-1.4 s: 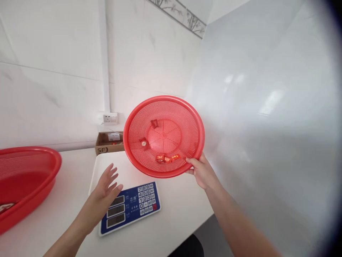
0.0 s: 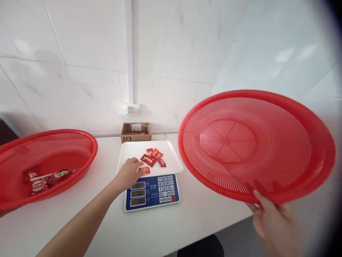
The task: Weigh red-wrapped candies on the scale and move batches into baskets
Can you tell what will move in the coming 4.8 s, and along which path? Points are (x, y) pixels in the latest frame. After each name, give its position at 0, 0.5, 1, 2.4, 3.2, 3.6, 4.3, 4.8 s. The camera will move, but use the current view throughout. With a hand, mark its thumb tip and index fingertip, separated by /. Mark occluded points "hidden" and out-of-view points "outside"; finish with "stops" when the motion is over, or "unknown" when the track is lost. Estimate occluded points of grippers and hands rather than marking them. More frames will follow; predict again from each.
red plastic basket: (254, 145) (244, 171) (236, 192) stops
dark red square candy: (148, 160) (148, 160) (148, 160) (145, 159) (133, 159) (132, 160) (133, 158) (129, 155)
orange-red candy: (145, 170) (145, 164) (151, 174) (141, 166) stops
left hand: (144, 169)/(145, 166) (147, 163)/(146, 164) (147, 173)/(148, 165) (131, 158)/(128, 146) (134, 156)/(136, 153) (135, 155)/(135, 163) (146, 165)/(147, 159) (133, 160)/(133, 149)

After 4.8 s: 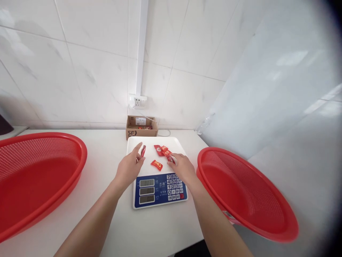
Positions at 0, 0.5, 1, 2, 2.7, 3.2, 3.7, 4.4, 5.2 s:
orange-red candy: (167, 153) (167, 153) (167, 153) (167, 151) (160, 163) (149, 156) (149, 163) stops
orange-red candy: (164, 148) (164, 148) (164, 148) (164, 148) (164, 148) (164, 148) (164, 148) (162, 169) (162, 168)
slim dark red candy: (172, 159) (158, 162) (160, 164) (162, 161) stops
left hand: (144, 157)/(143, 144) (158, 162)/(158, 160) (157, 160)/(157, 160) (151, 156)/(146, 143) (156, 159)/(156, 167) (147, 156)/(148, 160) (153, 162)/(152, 160) (159, 162)/(152, 172) (165, 170)/(167, 178)
right hand: (170, 161)/(169, 155) (162, 165)/(158, 155) (160, 164)/(167, 172) (169, 151)/(166, 153) (164, 155)/(166, 164) (170, 150)/(168, 152) (167, 149)/(166, 151) (165, 159)/(170, 170) (169, 160)/(171, 172)

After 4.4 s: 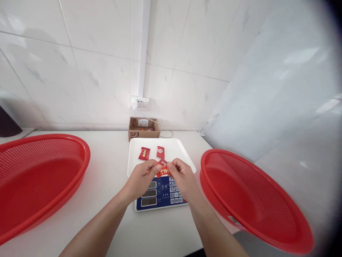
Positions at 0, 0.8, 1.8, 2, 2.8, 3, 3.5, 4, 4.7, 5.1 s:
orange-red candy: (164, 171) (164, 171) (173, 158) stops
red candy with white circle: (160, 152) (160, 152) (160, 152) (160, 152) (159, 150) (161, 151) (170, 172) (177, 162) stops
left hand: (161, 164)/(153, 175) (167, 173)/(169, 181) (183, 233)/(199, 204) (182, 242)/(196, 202) (157, 164)/(147, 142) (157, 161)/(153, 148) (163, 166)/(162, 169) (182, 212)/(190, 178) (153, 182)/(178, 185) (189, 236)/(194, 208)
right hand: (167, 161)/(172, 172) (171, 163)/(173, 175) (156, 187)/(155, 182) unknown

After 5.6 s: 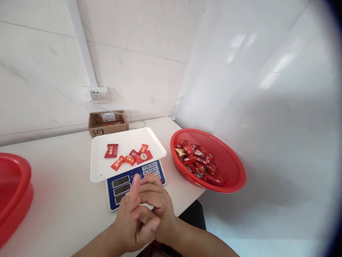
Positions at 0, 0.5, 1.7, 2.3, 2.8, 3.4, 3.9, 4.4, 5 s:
puffy red candy: hidden hidden hidden hidden hidden (164, 137) (145, 155) stops
left hand: (153, 216)/(143, 177) (124, 186)/(134, 188) (79, 158)/(56, 139) (88, 159)/(65, 139) unknown
right hand: (133, 205)/(130, 216) (146, 178)/(144, 186) (192, 164)/(185, 163) (196, 146)/(191, 140) (193, 160)/(191, 152) (165, 140)/(163, 132) (175, 163)/(172, 154) (179, 165)/(179, 156) (178, 165)/(176, 156)

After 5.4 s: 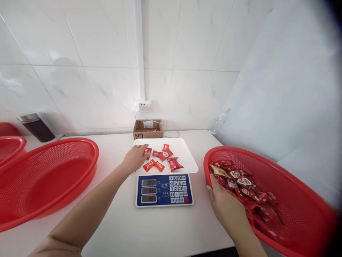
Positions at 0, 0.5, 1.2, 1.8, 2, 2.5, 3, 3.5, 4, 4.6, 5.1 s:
red plastic basket: (267, 202) (270, 203) (263, 199) (264, 199) (265, 199) (266, 199) (268, 200) (264, 196) (267, 194) stops
red plastic basket: (44, 180) (44, 180) (44, 179) (83, 159) stops
dark red square candy: (148, 153) (146, 152) (110, 160) (79, 166) stops
orange-red candy: (159, 166) (159, 166) (159, 166) (159, 166) (159, 166) (159, 166) (158, 165) (94, 164) stops
orange-red candy: (149, 166) (149, 166) (149, 166) (149, 166) (149, 165) (114, 150) (74, 178) stops
slim dark red candy: (158, 154) (158, 154) (158, 154) (158, 154) (158, 154) (158, 154) (158, 154) (158, 154) (151, 150) (86, 161) (86, 161)
red candy with white circle: (167, 153) (167, 153) (167, 153) (167, 153) (167, 153) (167, 153) (167, 153) (167, 153) (167, 153) (163, 154) (133, 156)
left hand: (148, 152)/(148, 146) (144, 156)/(148, 144) (86, 157)/(80, 152) (124, 159)/(123, 153) (146, 164)/(147, 157) (121, 150)/(122, 146) (158, 166)/(159, 165) (133, 153)/(135, 150) (145, 152)/(150, 154) (161, 157)/(162, 155) (140, 157)/(148, 155)

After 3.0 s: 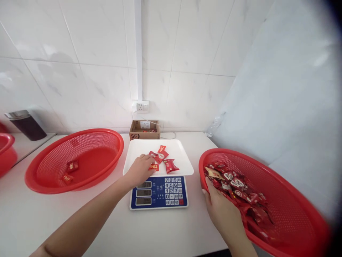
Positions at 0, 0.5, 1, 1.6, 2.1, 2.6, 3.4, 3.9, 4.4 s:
red plastic basket: (261, 203) (257, 199) (260, 197) (258, 195) (260, 195) (261, 197) (254, 193) (251, 192) (260, 198)
orange-red candy: (154, 167) (88, 165) stops
orange-red candy: (161, 148) (161, 148) (161, 148) (161, 148) (161, 148) (161, 148) (105, 140) (100, 144) (101, 165)
slim dark red candy: (154, 156) (154, 156) (148, 152) (79, 162) stops
red candy with white circle: (162, 155) (162, 155) (162, 155) (160, 156) (131, 157) (96, 159) stops
left hand: (154, 167)/(155, 166) (129, 153)/(131, 151) (142, 153)/(146, 155) (157, 159)/(158, 156) (136, 158)/(144, 157) (147, 150)/(148, 147) (107, 142)/(109, 140) (102, 143)/(104, 140) (154, 160)/(156, 154)

